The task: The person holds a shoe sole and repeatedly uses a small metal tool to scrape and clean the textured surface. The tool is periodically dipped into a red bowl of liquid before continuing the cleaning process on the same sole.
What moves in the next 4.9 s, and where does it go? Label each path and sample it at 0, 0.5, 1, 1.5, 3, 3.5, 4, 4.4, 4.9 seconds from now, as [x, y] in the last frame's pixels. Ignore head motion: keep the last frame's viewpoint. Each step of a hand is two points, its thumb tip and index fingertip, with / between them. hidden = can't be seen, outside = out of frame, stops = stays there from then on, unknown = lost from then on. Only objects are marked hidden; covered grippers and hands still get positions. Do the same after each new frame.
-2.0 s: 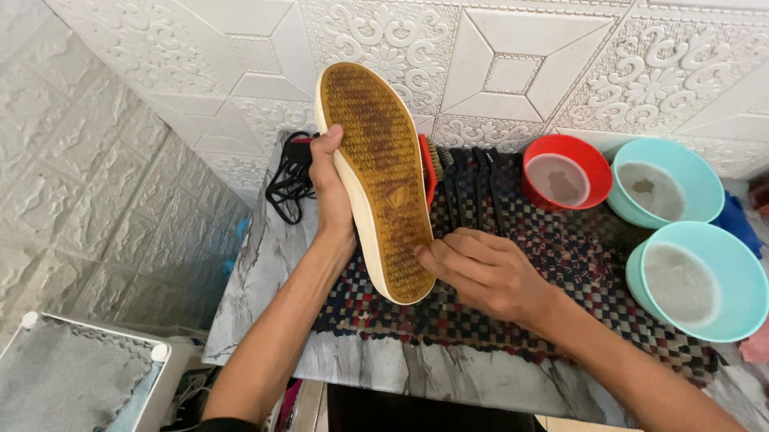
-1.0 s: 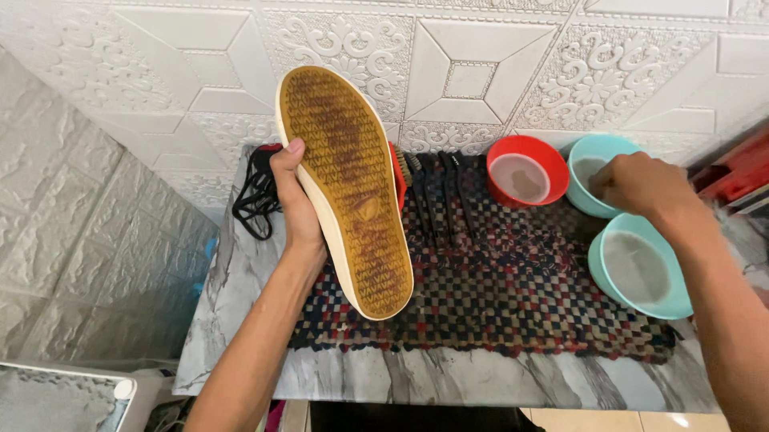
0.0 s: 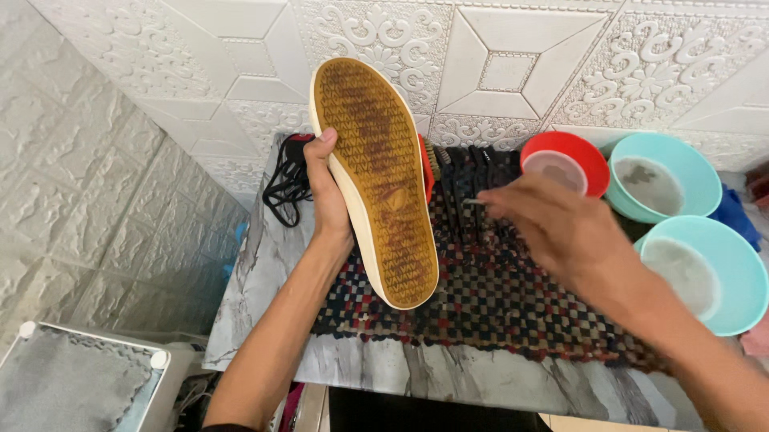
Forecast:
small thin metal pick: [473, 200] [419, 251] [412, 251] [410, 254] hidden [414, 273] [595, 152] [555, 177] [496, 213]
left hand: [328, 142]/[357, 132] [329, 142]/[356, 133] [346, 126]/[344, 118] [349, 129]/[356, 129] [350, 119]/[346, 160] [356, 125]/[353, 176] [330, 140]/[356, 138] [326, 144]/[354, 133] [328, 141]/[358, 130]
right hand: [508, 224]/[483, 200] [442, 258]/[428, 249] [438, 252]/[420, 257] [429, 255]/[426, 266] [427, 252]/[411, 253] [420, 277]/[417, 283] [613, 161]/[598, 155] [669, 180]/[655, 180] [579, 178]/[556, 157]

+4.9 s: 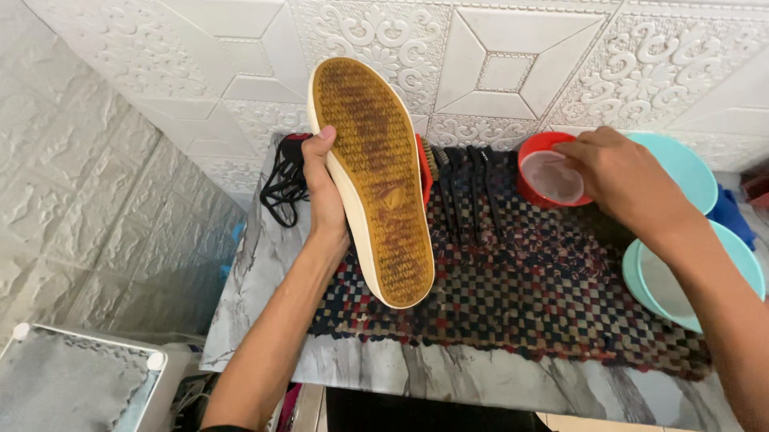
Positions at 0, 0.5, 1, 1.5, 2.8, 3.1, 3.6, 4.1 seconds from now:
small thin metal pick: [496, 213] [424, 258] [404, 259] [407, 257] hidden [410, 256] [613, 149] [641, 168]
left hand: [328, 141]/[358, 130] [336, 141]/[361, 134] [334, 139]/[357, 142] [338, 140]/[364, 149] [351, 121]/[353, 162] [353, 119]/[352, 158] [332, 139]/[356, 134] [333, 141]/[353, 137]
right hand: [578, 178]/[555, 157] [448, 260]/[435, 252] [439, 265]/[418, 255] [471, 262]/[423, 254] [427, 259]/[401, 256] [419, 261]/[407, 253] [626, 153]/[621, 149] [680, 184]/[652, 180]

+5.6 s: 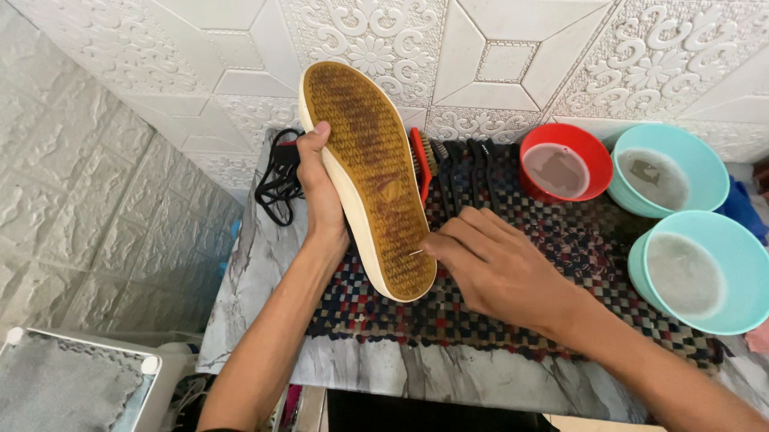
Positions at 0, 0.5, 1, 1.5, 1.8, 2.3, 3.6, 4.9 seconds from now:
sneaker with brown gum sole: [370, 179] [370, 178] [370, 181] [376, 179] [374, 180] [372, 181] [372, 179] [367, 132]
small thin metal pick: [417, 252] [424, 248] [431, 244] [438, 240] [492, 203] hidden [412, 259] [466, 196]
left hand: [322, 136]/[347, 135] [323, 137]/[346, 138] [347, 125]/[349, 148] [342, 121]/[354, 122] [328, 138]/[351, 134] [325, 140]/[349, 134] [323, 137]/[348, 136] [309, 92]/[335, 78]
right hand: [444, 254]/[430, 251] [452, 258]/[417, 251] [431, 251]/[398, 261] [450, 243]/[428, 252] [510, 212]/[489, 212] [663, 182]/[668, 192] [459, 261]/[423, 256] [485, 201]/[471, 207]

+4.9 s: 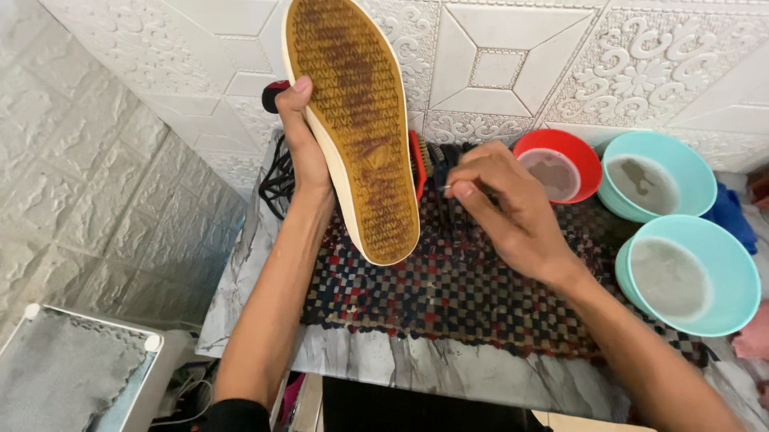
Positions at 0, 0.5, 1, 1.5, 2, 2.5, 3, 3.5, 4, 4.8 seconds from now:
sneaker with brown gum sole: [357, 130] [377, 126] [418, 148] [361, 124] [358, 137] [380, 141] [375, 141] [388, 154] [393, 162] [394, 162]
small thin metal pick: [443, 188] [534, 173] [604, 161] [659, 151] [573, 174] [469, 202] [428, 241] [422, 252] [424, 255] [427, 260]
left hand: [303, 91]/[328, 79] [358, 84]/[350, 114] [434, 154]/[371, 143] [387, 188]/[366, 142] [371, 194]/[358, 147] [403, 193]/[379, 130] [407, 165]/[368, 120] [418, 181]/[385, 140] [414, 191]/[399, 161] [431, 188]/[395, 137]
right hand: [460, 193]/[449, 199] [498, 205]/[480, 218] [517, 221]/[502, 220] [685, 165]/[671, 172] [580, 188]/[579, 186] [478, 211]/[473, 199] [438, 242]/[429, 239] [443, 251]/[426, 252] [446, 266]/[430, 257] [437, 262]/[426, 259]

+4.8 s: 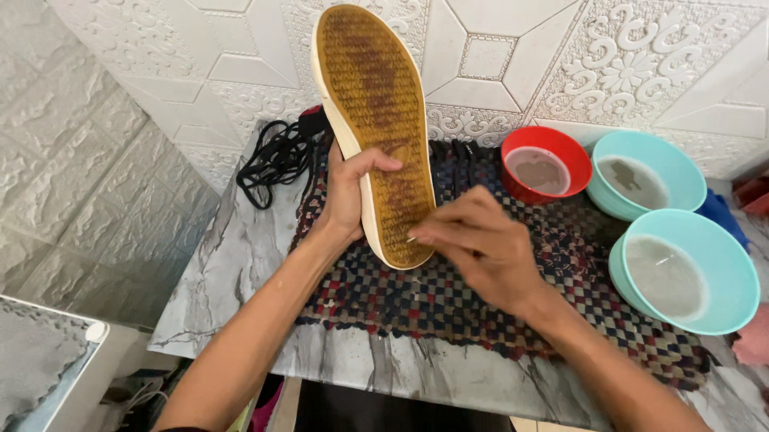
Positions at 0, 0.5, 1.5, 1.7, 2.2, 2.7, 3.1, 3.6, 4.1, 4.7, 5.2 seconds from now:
sneaker with brown gum sole: [380, 134] [362, 117] [365, 119] [364, 122] [356, 122] [357, 123] [358, 130] [366, 126] [348, 114] stops
small thin metal pick: [412, 239] [640, 149] [541, 133] [437, 196] [387, 227] [391, 223] [391, 225] [460, 186] [521, 151] [640, 143] [550, 170]
left hand: [418, 157]/[381, 114] [379, 160]/[363, 121] [383, 156]/[377, 127] [386, 153]/[380, 121] [380, 146]/[371, 125] [381, 145]/[371, 128] [378, 148]/[366, 129] [389, 150]/[372, 123] [368, 152]/[357, 123] [371, 154]/[361, 122] [365, 151]/[353, 117]
right hand: [422, 242]/[411, 237] [671, 155]/[653, 160] [555, 140]/[557, 132] [450, 215]/[446, 197] [409, 236]/[402, 227] [418, 235]/[404, 226] [414, 220]/[395, 219] [407, 233]/[397, 239] [539, 162]/[526, 149] [651, 142]/[650, 139] [550, 156]/[540, 136]

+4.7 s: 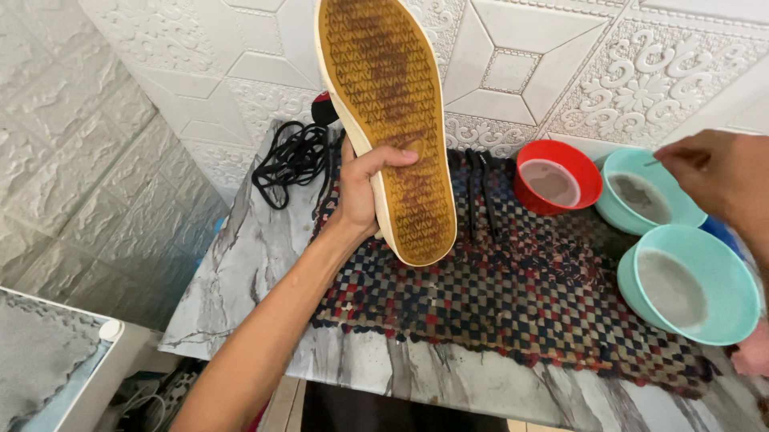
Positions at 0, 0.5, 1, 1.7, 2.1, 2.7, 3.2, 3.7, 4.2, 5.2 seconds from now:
sneaker with brown gum sole: [390, 124] [388, 121] [388, 123] [391, 126] [401, 129] [384, 120] [374, 115] [378, 115] [386, 118] [361, 114]
small thin metal pick: [652, 163] [576, 185] [446, 223] hidden hidden [462, 219] [642, 167] [574, 177] [475, 192] [432, 202]
left hand: [412, 161]/[402, 129] [407, 158]/[394, 124] [409, 155]/[394, 127] [416, 159]/[397, 128] [421, 158]/[400, 120] [417, 132]/[393, 105] [395, 149]/[381, 121] [401, 151]/[387, 122] [410, 152]/[400, 121] [393, 145]/[370, 118]
right hand: [663, 163]/[662, 160] [574, 172]/[563, 152] [481, 234]/[459, 224] [463, 236]/[441, 235] [453, 239]/[437, 239] [469, 224]/[465, 215] [670, 172]/[662, 189] [570, 185]/[564, 188] [487, 199]/[480, 189] [452, 208]/[441, 200]

